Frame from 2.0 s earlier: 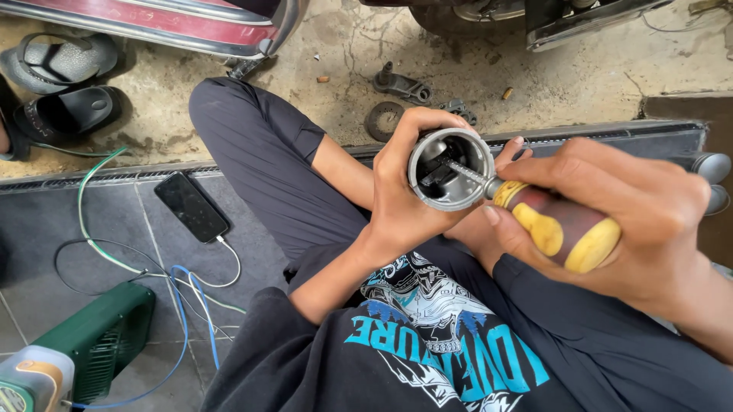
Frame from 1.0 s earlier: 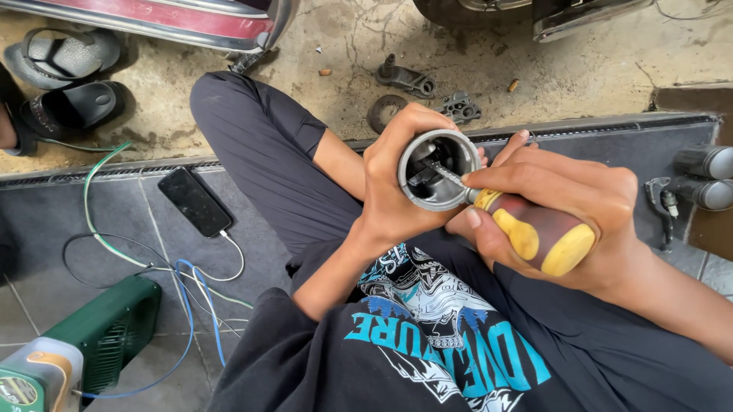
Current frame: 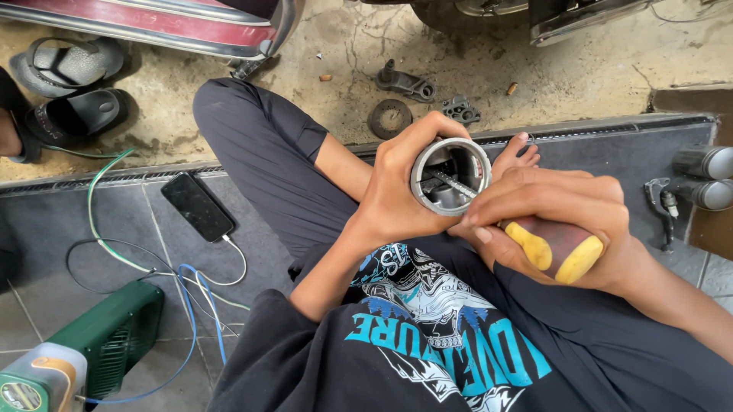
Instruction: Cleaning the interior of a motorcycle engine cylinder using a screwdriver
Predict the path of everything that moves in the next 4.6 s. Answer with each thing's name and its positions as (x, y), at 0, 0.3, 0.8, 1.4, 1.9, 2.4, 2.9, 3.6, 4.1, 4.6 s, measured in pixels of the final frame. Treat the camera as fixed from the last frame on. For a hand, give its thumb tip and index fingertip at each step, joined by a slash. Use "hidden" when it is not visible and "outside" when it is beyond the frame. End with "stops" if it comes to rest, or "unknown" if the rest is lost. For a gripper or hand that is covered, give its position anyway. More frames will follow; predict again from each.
silver metal engine piston: (450, 176) (452, 179) (455, 178) (450, 178) (448, 171) (447, 167) (440, 181) (445, 171) (447, 168) (428, 165)
screwdriver with yellow and maroon handle: (529, 239) (532, 243) (540, 243) (531, 256) (529, 238) (520, 238) (532, 230) (531, 230) (518, 236) (511, 227)
left hand: (479, 190)/(463, 153) (487, 197)/(468, 158) (486, 194)/(470, 156) (490, 157)/(466, 145) (492, 159)/(464, 144) (493, 151)/(459, 137) (489, 164)/(462, 155) (488, 159)/(461, 147) (490, 163)/(459, 145) (459, 167)/(439, 140)
right hand: (473, 230)/(478, 221) (471, 244)/(490, 235) (513, 258)/(496, 233) (505, 276)/(485, 249) (506, 249)/(483, 228) (494, 253)/(476, 229) (520, 268)/(497, 241) (516, 264)/(495, 238) (492, 255)/(478, 231) (492, 261)/(481, 236)

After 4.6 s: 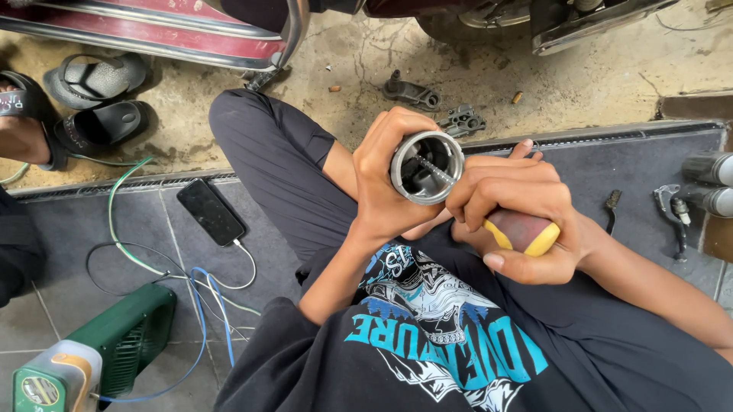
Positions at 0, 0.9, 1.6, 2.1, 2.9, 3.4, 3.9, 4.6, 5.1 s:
silver metal engine piston: (427, 167) (437, 176) (446, 179) (442, 178) (443, 185) (442, 183) (446, 175) (447, 185) (442, 187)
screwdriver with yellow and maroon handle: (506, 224) (526, 202) (523, 226) (524, 233) (538, 208) (523, 249) (540, 218) (525, 227) (536, 226)
left hand: (457, 169)/(437, 143) (471, 191)/(454, 157) (485, 186)/(464, 159) (486, 171)/(455, 160) (473, 191)/(461, 164) (484, 171)/(458, 162) (485, 178)/(463, 159) (481, 193)/(464, 165) (477, 206)/(459, 169)
right hand: (487, 257)/(478, 235) (509, 238)/(498, 222) (499, 255)/(490, 233) (503, 262)/(495, 237) (518, 246)/(506, 229) (501, 277)/(488, 249) (520, 253)/(508, 233) (504, 255)/(492, 233) (521, 264)/(503, 238)

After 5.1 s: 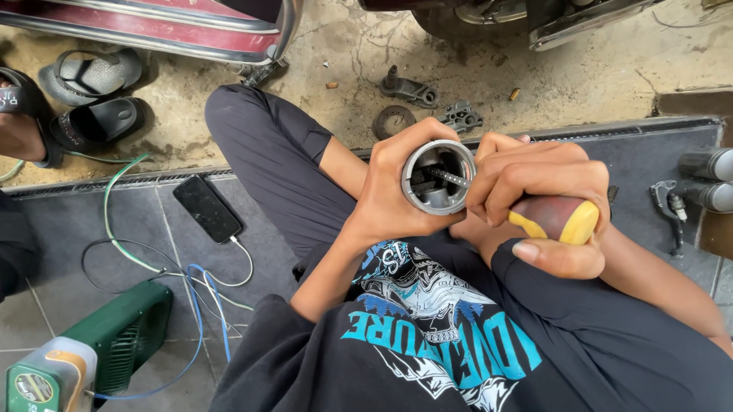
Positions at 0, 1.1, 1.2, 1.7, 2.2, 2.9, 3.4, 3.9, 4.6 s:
screwdriver with yellow and maroon handle: (533, 213) (540, 203) (537, 208) (527, 208) (524, 213) (521, 225) (526, 215) (530, 231) (522, 248)
left hand: (474, 196)/(456, 158) (473, 201)/(462, 163) (476, 188)/(460, 160) (473, 190)/(453, 154) (471, 193)/(456, 161) (468, 196)/(448, 159) (468, 198)/(458, 161) (481, 170)/(459, 160) (473, 177)/(456, 159)
right hand: (518, 251)/(500, 226) (519, 236)/(505, 221) (519, 243)/(505, 222) (513, 248)/(500, 227) (506, 246)/(495, 228) (503, 260)/(488, 236) (508, 248)/(494, 227) (509, 260)/(500, 234) (498, 273)/(487, 253)

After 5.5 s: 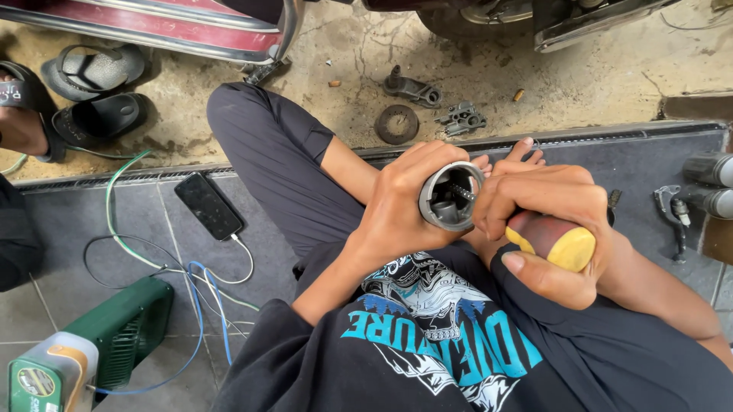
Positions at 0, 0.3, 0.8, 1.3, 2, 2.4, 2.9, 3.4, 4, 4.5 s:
silver metal engine piston: (452, 196) (451, 195) (451, 194) (455, 198) (455, 200) (456, 196) (455, 192) (456, 194) (453, 189) (446, 183)
screwdriver with yellow and maroon handle: (528, 231) (535, 235) (542, 243) (551, 253) (562, 231) (553, 242) (555, 239) (559, 237) (531, 234) (528, 248)
left hand: (484, 190)/(468, 174) (485, 189)/(466, 166) (487, 176)/(465, 170) (485, 181)/(469, 170) (488, 183)/(471, 173) (485, 178)/(467, 168) (486, 172)/(467, 166) (487, 175)/(467, 168) (480, 174)/(461, 162) (480, 164)/(456, 157)
right hand: (507, 258)/(500, 242) (512, 264)/(507, 246) (523, 275)/(512, 248) (531, 286)/(517, 257) (552, 269)/(525, 245) (534, 272)/(517, 244) (534, 274)/(518, 245) (542, 272)/(522, 247) (508, 266)/(497, 240) (507, 277)/(495, 256)

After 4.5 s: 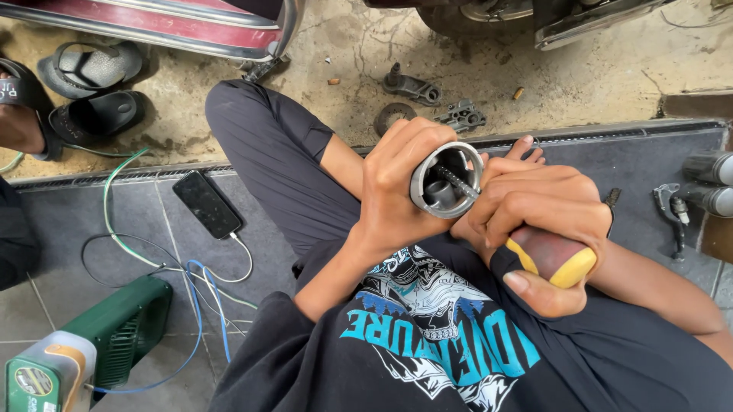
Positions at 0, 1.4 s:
screwdriver with yellow and maroon handle: (530, 246) (541, 232)
left hand: (481, 161)/(457, 154) (466, 172)/(455, 155)
right hand: (509, 274)/(496, 254) (527, 265)/(509, 239)

